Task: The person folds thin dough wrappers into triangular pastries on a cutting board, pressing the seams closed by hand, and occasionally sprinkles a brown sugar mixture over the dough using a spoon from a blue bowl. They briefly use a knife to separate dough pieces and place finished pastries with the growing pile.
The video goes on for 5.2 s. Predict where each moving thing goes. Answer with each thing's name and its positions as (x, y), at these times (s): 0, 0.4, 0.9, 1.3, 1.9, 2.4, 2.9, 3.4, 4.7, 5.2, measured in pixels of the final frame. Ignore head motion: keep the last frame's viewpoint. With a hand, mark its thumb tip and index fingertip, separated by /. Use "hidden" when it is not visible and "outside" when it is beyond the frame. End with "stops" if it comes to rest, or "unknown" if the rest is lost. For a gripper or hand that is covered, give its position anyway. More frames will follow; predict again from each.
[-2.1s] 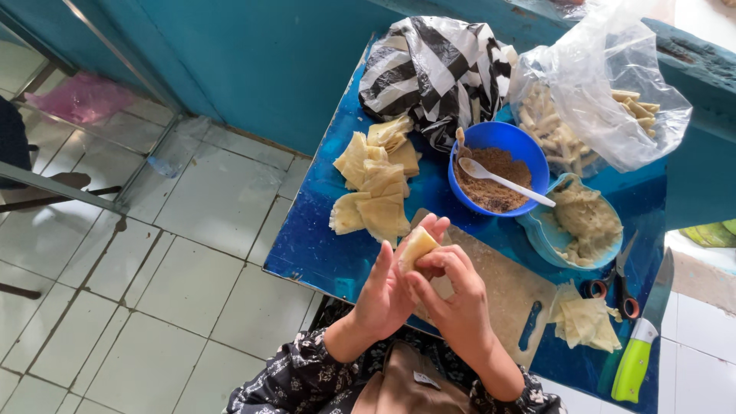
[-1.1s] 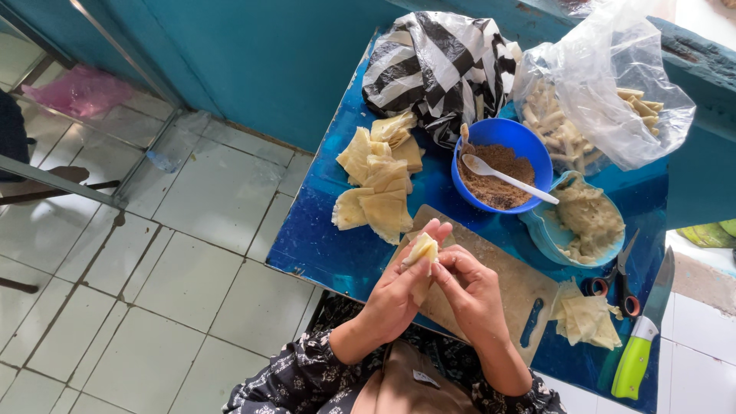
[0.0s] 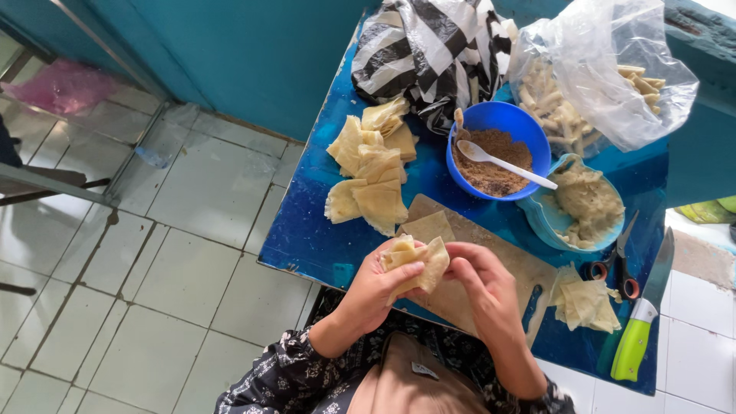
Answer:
small stack of dough wrappers: (399, 255) (409, 246) (385, 240) (410, 253) (365, 239) (371, 237) (365, 231) (395, 241) (394, 255) (414, 249)
thin triangular dough wrapper: (432, 265) (434, 251) (430, 244) hidden hidden hidden (434, 237) (434, 237) (434, 237) hidden
thin triangular dough wrapper: hidden hidden hidden hidden hidden (406, 222) (392, 171) stops
left hand: (418, 264)/(421, 247) (419, 251)/(411, 243) (364, 219)/(400, 206) (401, 236)/(430, 217) (324, 223)/(366, 194) (357, 222)/(374, 193) (326, 229)/(370, 194) (357, 242)/(391, 200) (415, 266)/(417, 245) (418, 252)/(418, 235)
right hand: (458, 265)/(454, 251) (447, 246)/(449, 243) (442, 241)/(445, 239) (422, 263)/(426, 249) (386, 213)/(387, 201) (433, 216)/(425, 218) (372, 249)/(380, 233) (394, 250)/(389, 246) (441, 274)/(435, 259) (441, 253)/(447, 249)

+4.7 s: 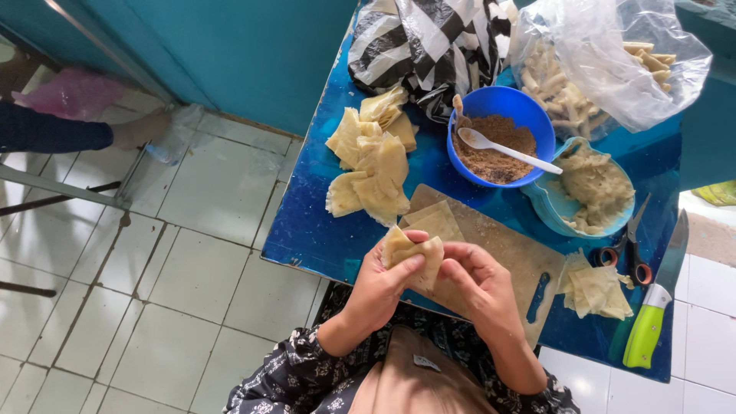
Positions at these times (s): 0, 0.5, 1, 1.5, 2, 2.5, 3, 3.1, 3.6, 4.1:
small stack of dough wrappers: (398, 247) (418, 240) (397, 244) (424, 254) (424, 263) (387, 243) hidden hidden hidden hidden
thin triangular dough wrapper: (427, 262) (433, 249) (437, 232) (437, 232) (437, 232) (437, 232) (437, 232) (437, 232) hidden hidden
thin triangular dough wrapper: hidden hidden hidden hidden hidden (440, 260) (419, 269) (422, 268) (425, 254) (424, 253)
left hand: (419, 257)/(422, 237) (422, 243)/(422, 226) (364, 222)/(411, 204) (418, 249)/(431, 210) (411, 251)/(418, 228) (370, 231)/(394, 222) (412, 261)/(420, 256) (413, 263)/(422, 254) (411, 255)/(403, 252) (359, 208)/(350, 176)
right hand: (446, 265)/(440, 250) (446, 244)/(452, 239) (431, 253)/(438, 248) (434, 264)/(430, 259) (445, 261)/(440, 258) (467, 250)/(455, 242) (442, 292)/(444, 274) (450, 277)/(442, 263) (438, 258)/(443, 247) (441, 262)/(442, 254)

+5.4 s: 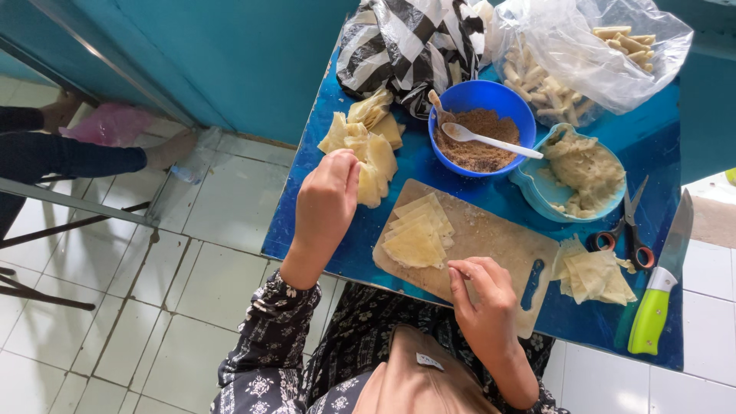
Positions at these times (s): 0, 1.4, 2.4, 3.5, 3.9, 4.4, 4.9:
thin triangular dough wrapper: hidden (380, 314) (377, 321) (442, 321) (463, 319) (428, 331) (406, 268)
left hand: (359, 164)/(352, 160) (393, 302)/(395, 295) (362, 260)/(406, 242) (428, 292)/(438, 296) (435, 317)/(433, 302) (419, 317)/(429, 313) (405, 264)/(402, 258)
right hand: (453, 271)/(454, 264) (408, 295)/(414, 291) (392, 319)/(403, 288) (458, 313)/(453, 305) (488, 305)/(479, 302) (456, 319)/(443, 303) (427, 256)/(436, 241)

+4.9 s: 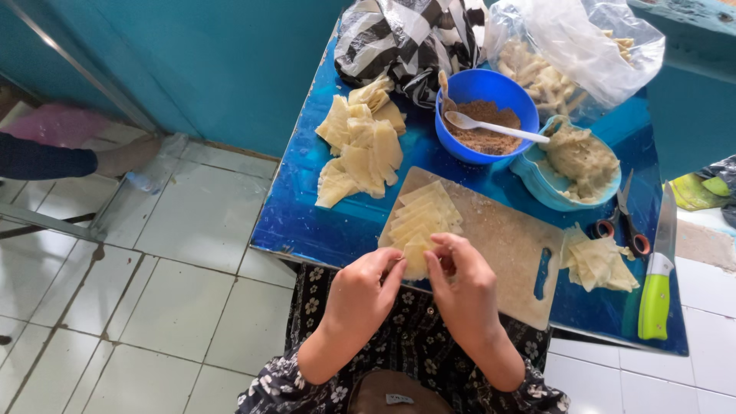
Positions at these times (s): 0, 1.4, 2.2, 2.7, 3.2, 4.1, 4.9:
left hand: (404, 260)/(400, 254) (339, 216)/(330, 193) (340, 217)/(332, 197) (345, 216)/(335, 195) (397, 264)/(395, 254) (412, 267)/(407, 261) (413, 263)/(418, 228)
right hand: (426, 252)/(435, 235) (560, 229)/(559, 222) (552, 228)/(561, 217) (554, 228)/(560, 210) (480, 279)/(433, 251) (463, 283)/(424, 255) (482, 248)/(438, 218)

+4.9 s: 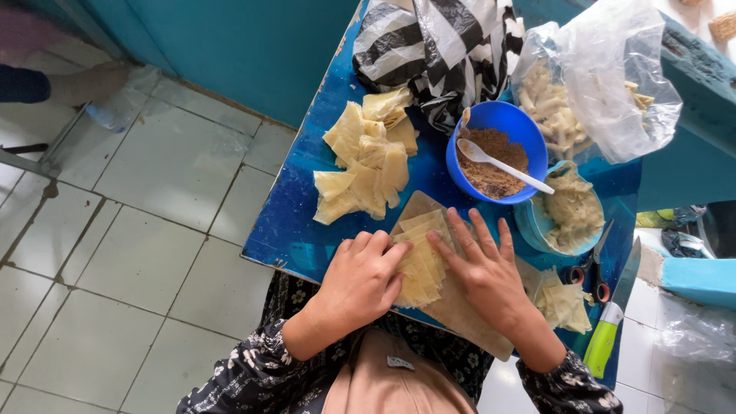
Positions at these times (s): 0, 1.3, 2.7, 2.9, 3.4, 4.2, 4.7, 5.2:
white plastic spoon: (503, 167) (503, 167) (503, 167) (503, 167) (503, 167) (503, 167) (503, 167) (488, 154)
thin triangular dough wrapper: (415, 284) (415, 284) (415, 284) (415, 284) (415, 284) (431, 301) (476, 310) (476, 310)
left hand: (399, 276)/(410, 244) (415, 242)/(414, 221) (410, 239)/(407, 220) (411, 237)/(407, 217) (408, 236)/(398, 229) (393, 252)/(385, 243) (400, 272)/(398, 270) (444, 300)/(439, 296)
right hand: (464, 264)/(430, 232) (472, 257)/(439, 214) (532, 263)/(547, 235) (534, 282)/(531, 256) (465, 297)/(461, 277) (461, 312)/(445, 289) (486, 312)/(500, 285) (506, 166)/(518, 155)

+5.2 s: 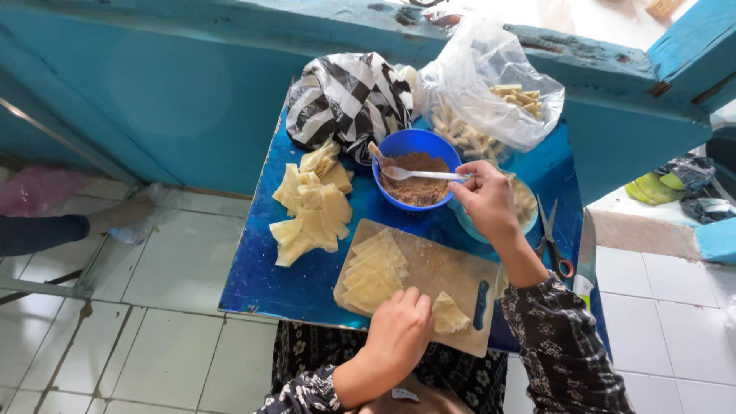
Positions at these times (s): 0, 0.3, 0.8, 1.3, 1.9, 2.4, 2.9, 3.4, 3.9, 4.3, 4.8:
white plastic spoon: (425, 175) (423, 162) (439, 170) (473, 191) (481, 329) (477, 333) (485, 335) (502, 320) (446, 179) (446, 186) (446, 186)
left hand: (431, 317)/(424, 313) (433, 320)/(431, 311) (426, 320)/(426, 316) (421, 319)/(428, 298) (422, 317)/(424, 289) (424, 320)/(428, 289) (426, 320)/(430, 287) (430, 320)/(433, 287) (436, 319)/(435, 305) (439, 327)/(432, 323) (438, 328)/(438, 308)
right hand: (451, 181)/(459, 169) (446, 147)/(450, 147) (457, 158)/(452, 164) (514, 190)/(501, 190) (522, 343)/(514, 334) (517, 356)/(513, 343) (526, 350)/(520, 338) (552, 331)/(539, 323) (460, 171)/(460, 166) (460, 336)/(474, 331) (458, 325)/(458, 312)

